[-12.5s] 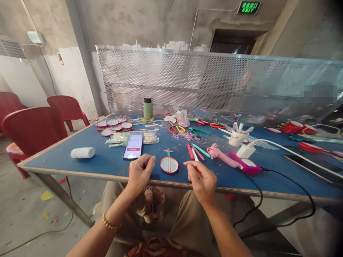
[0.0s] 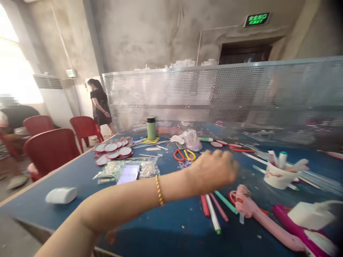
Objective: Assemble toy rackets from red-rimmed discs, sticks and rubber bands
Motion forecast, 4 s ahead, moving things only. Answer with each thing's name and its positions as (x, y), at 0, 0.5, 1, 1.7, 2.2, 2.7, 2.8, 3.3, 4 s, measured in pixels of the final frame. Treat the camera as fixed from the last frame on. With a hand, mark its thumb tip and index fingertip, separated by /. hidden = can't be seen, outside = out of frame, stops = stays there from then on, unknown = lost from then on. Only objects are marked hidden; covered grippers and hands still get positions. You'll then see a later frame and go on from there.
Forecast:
red-rimmed disc (jar lid): hidden (164, 218) (152, 214) (168, 208) (181, 218) (172, 226) stops
left hand: (226, 168)/(225, 170) (162, 234)/(165, 239) (148, 205)/(150, 197) (167, 227)/(171, 201) unknown

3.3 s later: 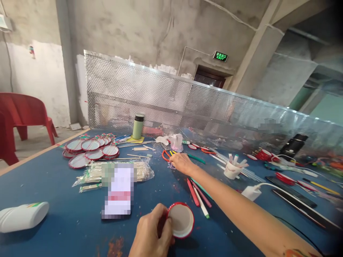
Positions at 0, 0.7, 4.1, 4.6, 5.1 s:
thin rubber band: hidden hidden hidden (180, 225) (177, 218)

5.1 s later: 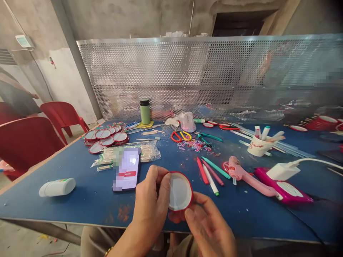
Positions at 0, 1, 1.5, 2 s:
red-rimmed disc (jar lid): (178, 191) (175, 196) (174, 198) (176, 200)
left hand: (168, 175)/(170, 180) (168, 178)/(170, 185) (168, 183)/(169, 188) (171, 186)/(169, 190)
right hand: (187, 207)/(180, 199) (181, 204)/(172, 203) unknown

